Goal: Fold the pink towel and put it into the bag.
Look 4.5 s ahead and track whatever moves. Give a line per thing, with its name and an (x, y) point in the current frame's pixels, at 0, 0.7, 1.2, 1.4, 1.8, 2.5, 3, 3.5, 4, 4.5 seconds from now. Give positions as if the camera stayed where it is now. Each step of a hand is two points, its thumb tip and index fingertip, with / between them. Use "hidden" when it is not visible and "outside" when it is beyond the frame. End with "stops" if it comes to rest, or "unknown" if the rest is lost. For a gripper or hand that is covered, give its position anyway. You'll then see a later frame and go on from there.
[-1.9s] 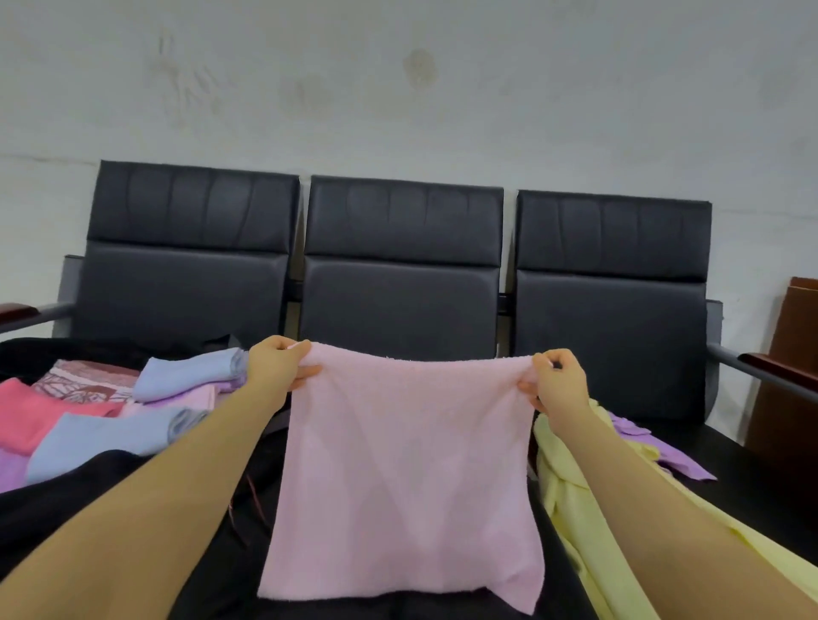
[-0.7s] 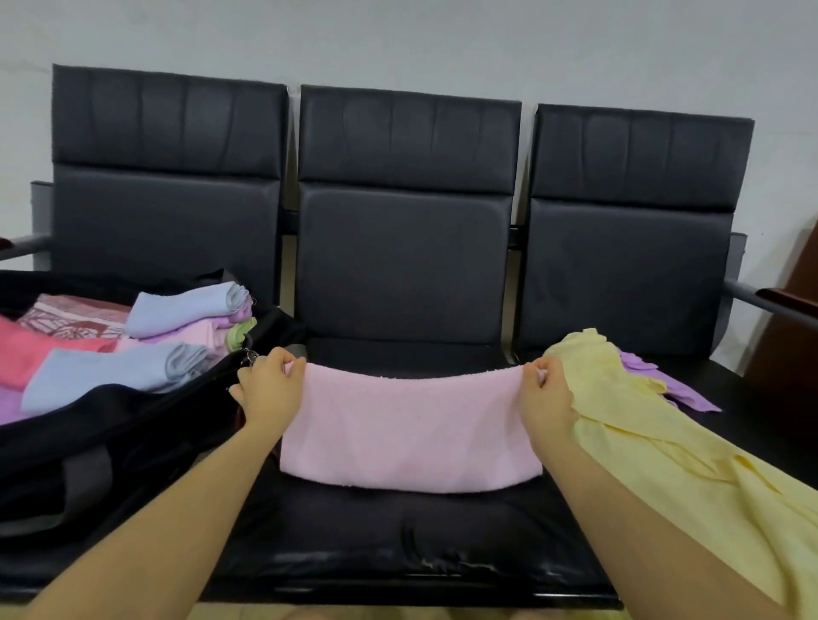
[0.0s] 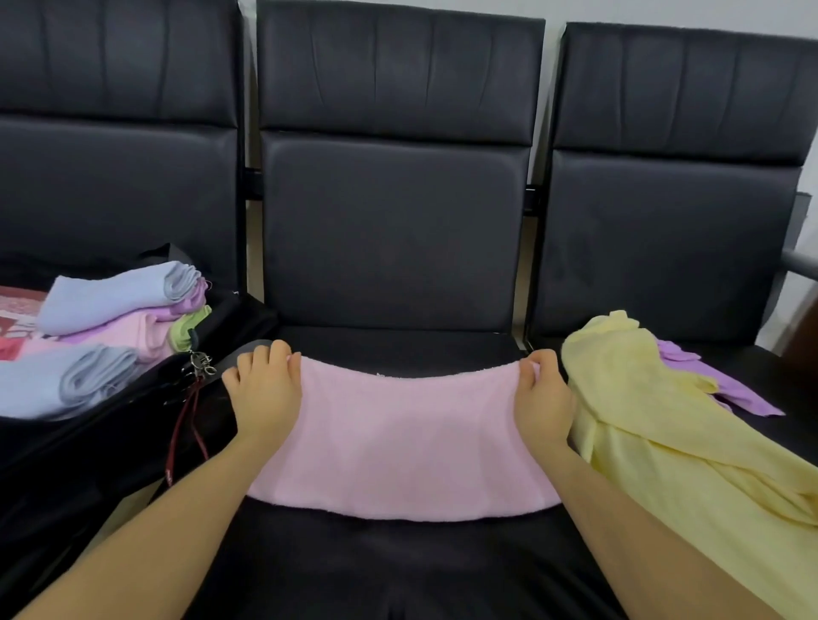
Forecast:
pink towel: (409, 445) (409, 453) (408, 482) (408, 480) (374, 476) (448, 494) (442, 490) (422, 472) (425, 471) (420, 462)
left hand: (287, 363)/(278, 372) (370, 459)/(358, 418) (310, 453)/(298, 415) (306, 459)/(298, 415) (294, 419)/(293, 378) (446, 409)/(440, 376) (421, 455)/(422, 444) (389, 458)/(388, 427) (401, 452)/(403, 422) (394, 444)/(397, 414)
right hand: (531, 362)/(526, 368) (449, 454)/(452, 413) (441, 477)/(439, 440) (420, 490)/(416, 449) (378, 490)/(382, 446) (480, 475)/(476, 453) (473, 442)/(467, 422) (447, 439)/(446, 424) (452, 412)/(456, 394) (440, 437)/(445, 409)

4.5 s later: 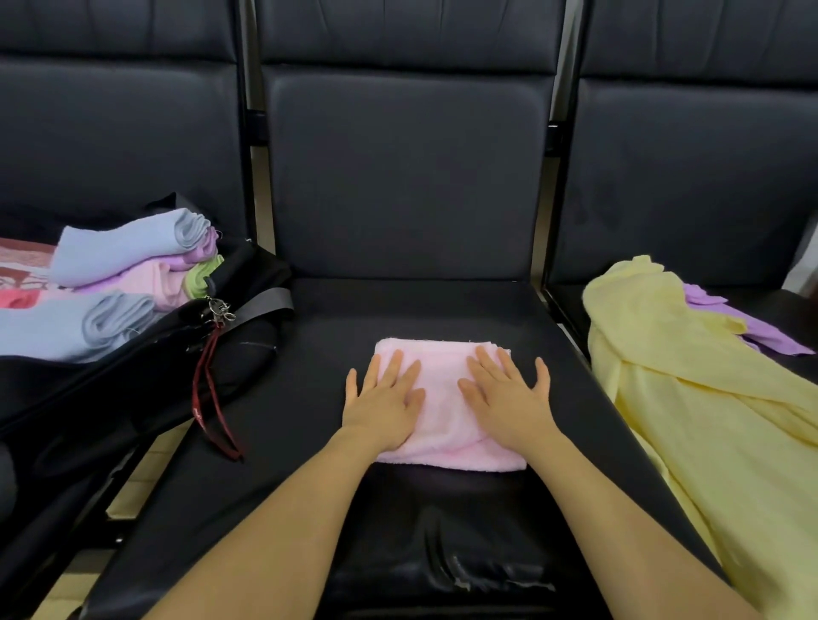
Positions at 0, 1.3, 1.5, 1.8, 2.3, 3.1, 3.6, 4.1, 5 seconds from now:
pink towel: (444, 404) (444, 406) (446, 398) (454, 397) (454, 407) (447, 398) (440, 408) (396, 405) (86, 225)
left hand: (417, 387)/(418, 359) (434, 452)/(411, 459) (430, 461)/(412, 433) (406, 429)/(405, 427) (403, 402)/(404, 398) (397, 360)/(376, 341) (383, 377)/(390, 353) (319, 360)/(320, 337) outside
right hand: (463, 378)/(467, 353) (485, 439)/(482, 436) (496, 405)/(491, 414) (514, 400)/(508, 412) (503, 434)/(511, 426) (493, 375)/(523, 367) (479, 388)/(495, 387) (448, 373)/(468, 370) (127, 184)/(138, 185)

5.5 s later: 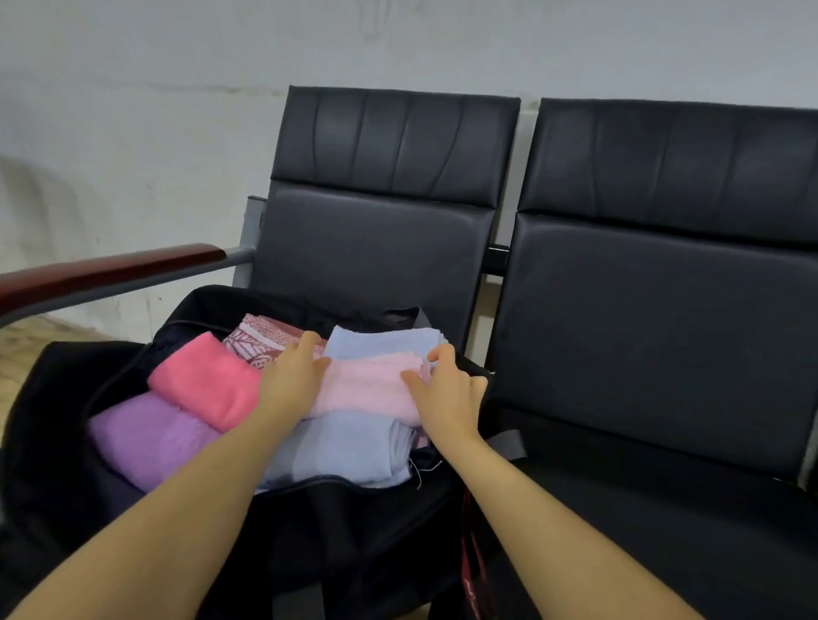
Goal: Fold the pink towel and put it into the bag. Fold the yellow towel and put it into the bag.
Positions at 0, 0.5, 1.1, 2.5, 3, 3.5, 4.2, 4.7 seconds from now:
pink towel: (367, 387) (386, 394) (372, 394) hidden hidden hidden hidden hidden
left hand: (322, 357)/(315, 343) (371, 379)/(374, 358) (402, 392)/(404, 361) outside outside outside outside outside
right hand: (411, 365)/(429, 362) (413, 377)/(407, 352) (472, 413)/(466, 379) outside outside unknown

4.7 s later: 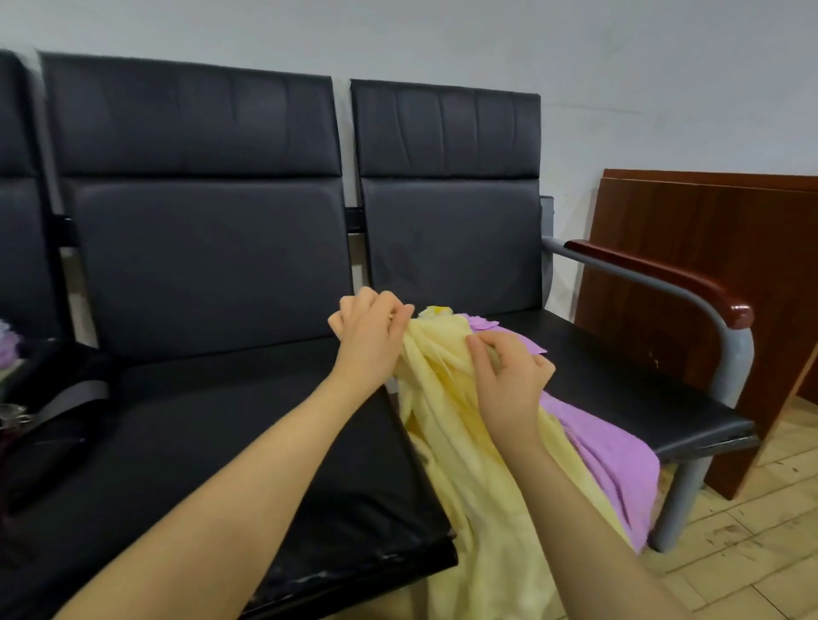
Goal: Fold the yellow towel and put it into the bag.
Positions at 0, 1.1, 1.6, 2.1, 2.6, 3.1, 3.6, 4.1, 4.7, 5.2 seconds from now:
yellow towel: (445, 390) (239, 465) (200, 470) (213, 451) (272, 451) (253, 453) (234, 474) (286, 482) (236, 484) (160, 484)
left hand: (404, 301)/(400, 319) (198, 489)/(215, 466) (157, 480)/(169, 466) (175, 449)/(179, 422) (232, 442)/(232, 448) (175, 393)/(186, 412) (170, 390)/(167, 399) (283, 449)/(271, 446) (162, 412)/(162, 405) outside/(10, 339)
right hand: (477, 337)/(469, 343) (250, 476)/(258, 460) (181, 477)/(189, 464) (236, 403)/(231, 411) (297, 389)/(297, 407) (288, 372)/(286, 366) (294, 375)/(281, 365) (304, 403)/(301, 395) (294, 381)/(289, 370) (262, 295)/(248, 277)

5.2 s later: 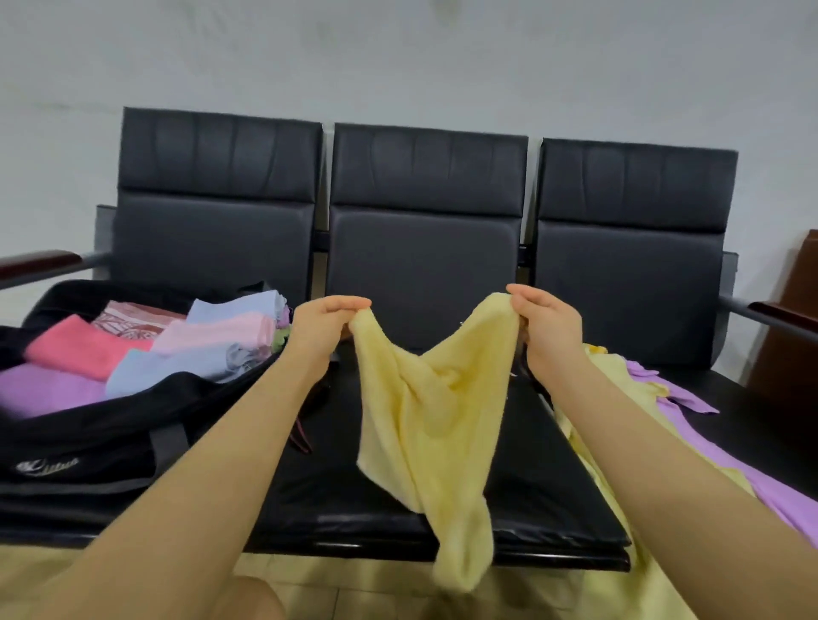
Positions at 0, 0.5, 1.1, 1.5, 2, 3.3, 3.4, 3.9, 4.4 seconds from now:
yellow towel: (435, 415) (437, 362) (422, 428) (418, 435) (418, 371) (455, 362) (460, 363) (450, 343) (467, 362)
left hand: (352, 315)/(370, 304) (325, 243)/(337, 211) (334, 330)/(344, 329) (330, 323)/(337, 319) (320, 231)/(316, 208) (306, 227)/(296, 210) (302, 230)/(308, 218) (299, 169)/(300, 171) (314, 197)/(300, 183)
right hand: (513, 302)/(507, 288) (573, 212)/(577, 178) (529, 320)/(529, 300) (505, 323)/(504, 313) (566, 245)/(570, 220) (604, 234)/(606, 212) (607, 228)/(600, 219) (635, 182)/(629, 177) (658, 203)/(654, 192)

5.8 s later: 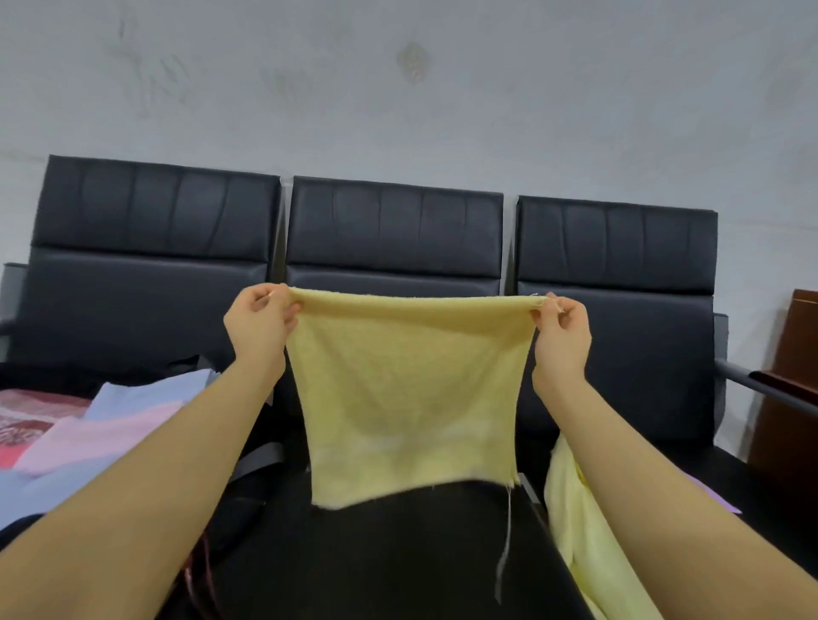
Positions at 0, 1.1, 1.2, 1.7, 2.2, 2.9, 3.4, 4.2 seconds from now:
yellow towel: (412, 390) (409, 591) (406, 589) (413, 581) (408, 581) (402, 594) (344, 595) (424, 593)
left hand: (282, 291)/(283, 289) (282, 516)/(280, 510) (286, 511)/(286, 507) (309, 506)/(297, 486) (360, 576)/(354, 537) (307, 564)/(302, 527) (288, 515)/(284, 480) (427, 495)/(415, 477)
right hand: (551, 303)/(546, 305) (534, 512)/(524, 513) (527, 514)/(518, 517) (520, 492)/(521, 486) (460, 567)/(461, 524) (421, 591)/(415, 553) (346, 605)/(355, 558) (460, 554)/(449, 549)

